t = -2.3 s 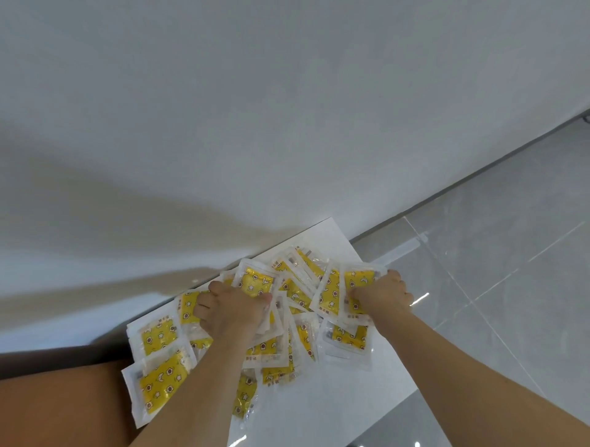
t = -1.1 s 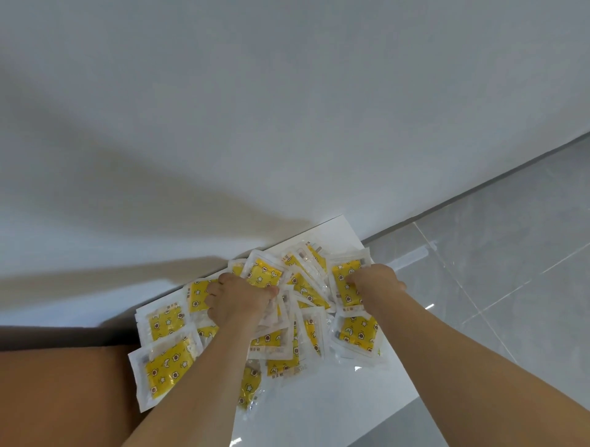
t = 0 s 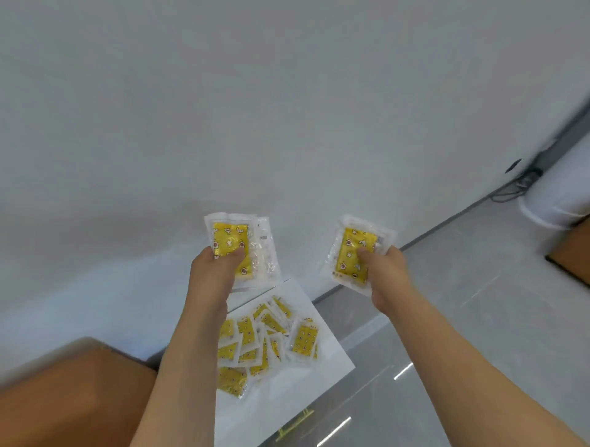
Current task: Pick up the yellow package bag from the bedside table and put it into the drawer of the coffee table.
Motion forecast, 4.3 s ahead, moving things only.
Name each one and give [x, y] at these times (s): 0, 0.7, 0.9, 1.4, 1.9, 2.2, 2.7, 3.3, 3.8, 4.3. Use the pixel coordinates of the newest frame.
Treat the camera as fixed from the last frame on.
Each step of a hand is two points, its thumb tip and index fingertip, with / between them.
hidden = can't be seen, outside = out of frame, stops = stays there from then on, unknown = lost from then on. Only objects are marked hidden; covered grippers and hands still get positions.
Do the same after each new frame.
yellow packet stack: [236, 250] outside outside hidden hidden hidden hidden hidden hidden hidden
yellow packet in clear wrapper: [357, 254] outside outside hidden hidden hidden hidden hidden hidden hidden
left hand: [244, 249]/[243, 243] outside outside unknown
right hand: [360, 249]/[363, 244] outside outside unknown

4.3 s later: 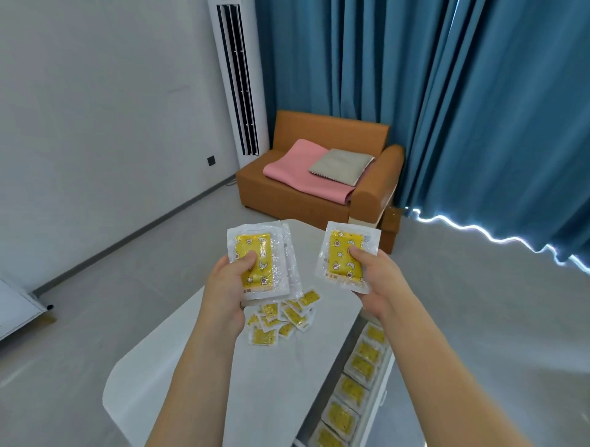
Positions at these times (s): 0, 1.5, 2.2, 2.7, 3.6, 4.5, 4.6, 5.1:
yellow packet stack: [257, 262] [352, 361] [338, 396] [347, 385] [373, 332] [365, 345] [367, 347] [370, 351]
yellow packet in clear wrapper: [346, 255] [365, 334] [352, 367] [360, 349] [388, 304] [379, 312] [378, 313] [370, 329]
left hand: [255, 252]/[251, 245] [354, 359]/[354, 358] [337, 394]/[339, 391] [349, 382]/[347, 380] [370, 329]/[371, 331] [364, 349]/[366, 347] [364, 351]/[367, 351] [356, 338]/[354, 339]
right hand: [345, 250]/[346, 243] [365, 332]/[363, 324] [350, 364]/[346, 360] [358, 346]/[356, 342] [389, 303]/[390, 298] [380, 309]/[380, 305] [380, 309]/[379, 305] [371, 326]/[367, 320]

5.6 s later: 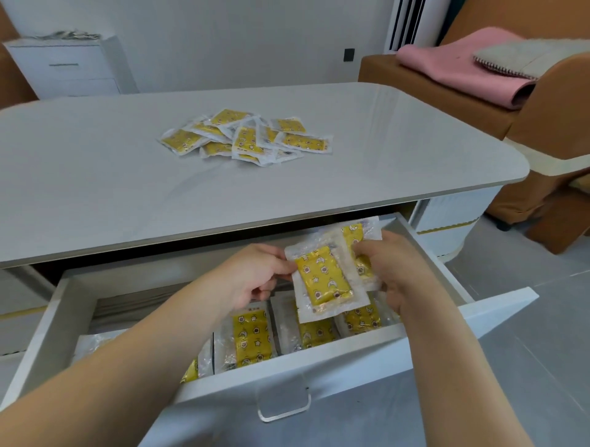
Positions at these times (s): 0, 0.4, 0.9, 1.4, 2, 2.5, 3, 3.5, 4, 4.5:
yellow packet in clear wrapper: [324, 276] [305, 322] [304, 323] [304, 323] [304, 323] [304, 323] [304, 323] hidden hidden hidden
yellow packet in clear wrapper: [360, 249] [343, 269] [322, 282] [251, 312] [247, 331] [247, 331] [247, 331] hidden hidden hidden
left hand: [292, 271]/[292, 268] [278, 306]/[276, 310] [298, 266]/[296, 261] [239, 296]/[232, 295] [231, 314]/[227, 303] [309, 7]/[309, 27] unknown
right hand: [356, 250]/[351, 247] [355, 260]/[346, 258] [334, 272]/[327, 272] [317, 264]/[318, 261] [309, 270]/[308, 262] [390, 53]/[385, 58] unknown

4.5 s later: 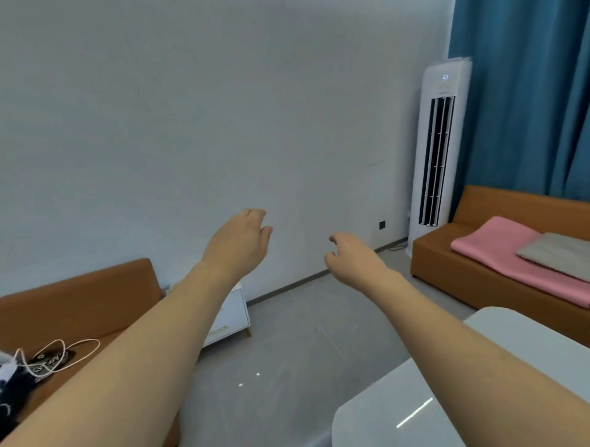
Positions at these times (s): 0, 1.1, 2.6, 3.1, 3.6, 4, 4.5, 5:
yellow packet stack with printed back: hidden hidden [191, 278] [191, 279] [195, 276] [196, 242] [198, 200] [218, 202]
yellow packet in clear wrapper: hidden [188, 225] [233, 287] [232, 283] [231, 280] [228, 258] [226, 200] [249, 202]
left hand: [266, 223]/[260, 209] [189, 193]/[190, 189] [189, 287]/[195, 274] [190, 287]/[195, 275] [190, 278]/[194, 273] [196, 243]/[197, 243] [199, 199]/[201, 198] [220, 200]/[222, 198]
right hand: [334, 252]/[334, 236] [213, 199]/[218, 195] [222, 281]/[234, 280] [224, 277]/[233, 275] [225, 275]/[229, 273] [220, 252]/[226, 253] [222, 198]/[224, 201] [250, 202]/[253, 202]

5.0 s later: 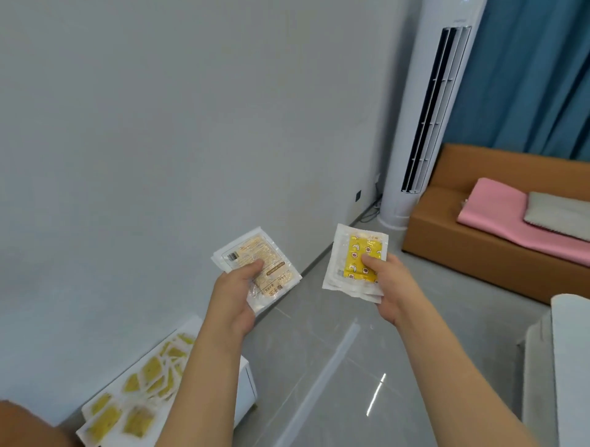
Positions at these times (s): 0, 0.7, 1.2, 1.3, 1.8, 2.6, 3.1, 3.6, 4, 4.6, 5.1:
yellow packet stack with printed back: [258, 269] [515, 346] outside outside outside hidden hidden outside outside outside outside
yellow packet in clear wrapper: [361, 259] outside outside outside outside hidden hidden outside outside outside outside
left hand: [267, 266]/[266, 255] [566, 358]/[545, 334] outside outside outside unknown
right hand: [360, 257]/[359, 251] outside outside outside outside unknown

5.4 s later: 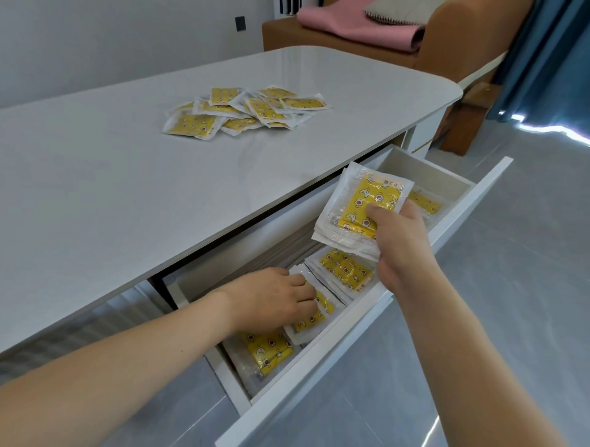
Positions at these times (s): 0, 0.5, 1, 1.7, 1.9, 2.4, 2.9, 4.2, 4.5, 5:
yellow packet stack with printed back: [312, 309] [276, 328] [268, 330] [266, 338] [266, 338] [266, 338] hidden hidden hidden hidden
yellow packet in clear wrapper: [370, 206] [337, 220] [339, 220] [334, 231] [356, 226] [378, 206] [397, 209] [411, 211] stops
yellow packet in clear wrapper: hidden hidden hidden [350, 209] [372, 207] [418, 171] [433, 194] [429, 197] stops
left hand: [292, 311]/[304, 309] [255, 332]/[269, 325] [271, 341]/[256, 296] [297, 231]/[298, 234] [323, 225]/[326, 227] [352, 201]/[360, 195] [373, 207]/[378, 204] [394, 209]/[395, 209] [396, 195]/[399, 199] [387, 78]/[371, 75]
right hand: [367, 204]/[373, 195] [336, 215]/[340, 205] [337, 215]/[339, 204] [332, 234]/[334, 212] [354, 230]/[351, 208] [417, 156]/[414, 154] [434, 177]/[417, 175] [430, 166]/[420, 162] [433, 154]/[423, 146] [423, 88]/[420, 66]

